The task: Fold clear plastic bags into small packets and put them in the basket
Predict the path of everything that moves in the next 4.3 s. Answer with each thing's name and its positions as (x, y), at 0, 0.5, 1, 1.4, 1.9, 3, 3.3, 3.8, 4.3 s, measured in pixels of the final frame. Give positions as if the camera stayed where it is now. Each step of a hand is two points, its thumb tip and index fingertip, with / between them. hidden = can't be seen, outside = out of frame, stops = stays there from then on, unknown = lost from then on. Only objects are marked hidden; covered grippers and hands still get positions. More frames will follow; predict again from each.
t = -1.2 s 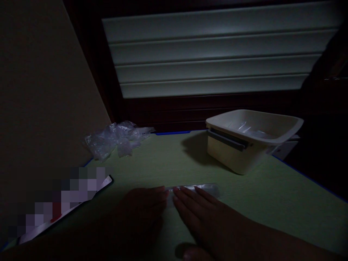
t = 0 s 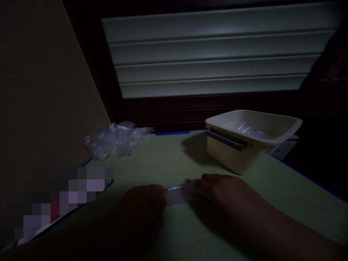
clear plastic bag: (179, 194) (178, 190) (179, 197) (179, 195) (178, 190) (177, 187) (175, 189) (175, 192) (175, 193)
left hand: (158, 213)/(170, 205) (166, 219)/(174, 222) (165, 219)/(176, 211) (161, 213)/(176, 209) (166, 207)/(175, 208) (171, 198)/(166, 209) (171, 200)/(165, 212) (170, 205)/(168, 207) (166, 205)/(171, 206)
right hand: (200, 193)/(197, 198) (194, 197)/(191, 200) (193, 200)/(183, 197) (190, 207)/(186, 208) (196, 200)/(184, 203) (183, 202)/(184, 207) (180, 200)/(175, 194) (183, 204)/(175, 195) (185, 201)/(177, 194)

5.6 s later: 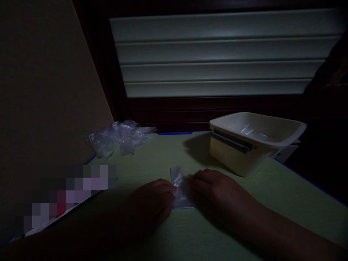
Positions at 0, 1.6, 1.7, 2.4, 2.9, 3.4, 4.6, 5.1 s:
clear plastic bag: (181, 190) (179, 192) (179, 192) (178, 193) (174, 202) (170, 206) (174, 213) (178, 201)
left hand: (172, 203)/(178, 207) (174, 202)/(174, 210) (173, 203)/(175, 209) (171, 191)/(172, 200) (169, 189)/(174, 189) (169, 193)/(167, 195) (183, 213)/(166, 216) (174, 203)/(172, 197)
right hand: (193, 191)/(193, 196) (194, 203)/(184, 205) (195, 203)/(185, 204) (188, 198)/(185, 202) (185, 200)/(180, 197) (183, 201)/(181, 206) (181, 213)/(174, 200) (182, 199)/(182, 205)

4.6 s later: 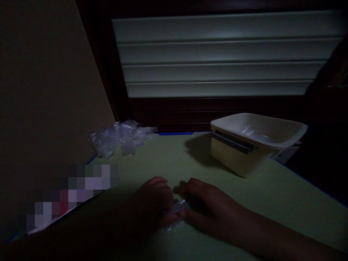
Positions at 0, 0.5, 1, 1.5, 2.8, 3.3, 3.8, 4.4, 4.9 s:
clear plastic bag: (176, 213) (179, 201) (176, 188) (177, 196) (243, 115) hidden hidden hidden hidden
left hand: (184, 213)/(167, 216) (176, 203)/(173, 197) (171, 181)/(165, 194) (177, 194)/(171, 201) (176, 204)/(172, 209) (176, 204)/(172, 209) (174, 199)/(170, 206) (158, 180)/(158, 186) (137, 153)/(138, 148)
right hand: (183, 213)/(175, 200) (184, 199)/(183, 205) (183, 206)/(184, 202) (181, 201)/(186, 208) (249, 109)/(247, 111) (249, 114)/(243, 121) unknown

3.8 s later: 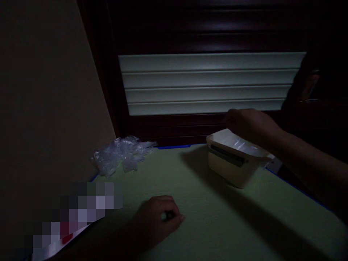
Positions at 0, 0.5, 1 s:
left hand: (180, 214)/(177, 223) (163, 196)/(163, 203) (140, 169)/(141, 163)

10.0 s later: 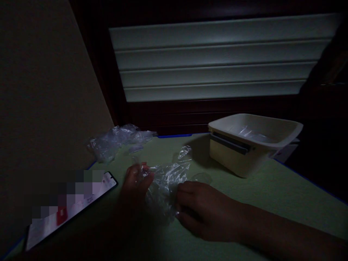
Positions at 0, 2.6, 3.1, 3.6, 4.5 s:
clear plastic bag: (165, 188) (189, 207) (194, 217) (199, 219) (197, 219)
right hand: (180, 217)/(179, 216) (189, 167)/(190, 164) (192, 168)/(187, 167) (192, 177)/(182, 174) (179, 195)/(173, 174)

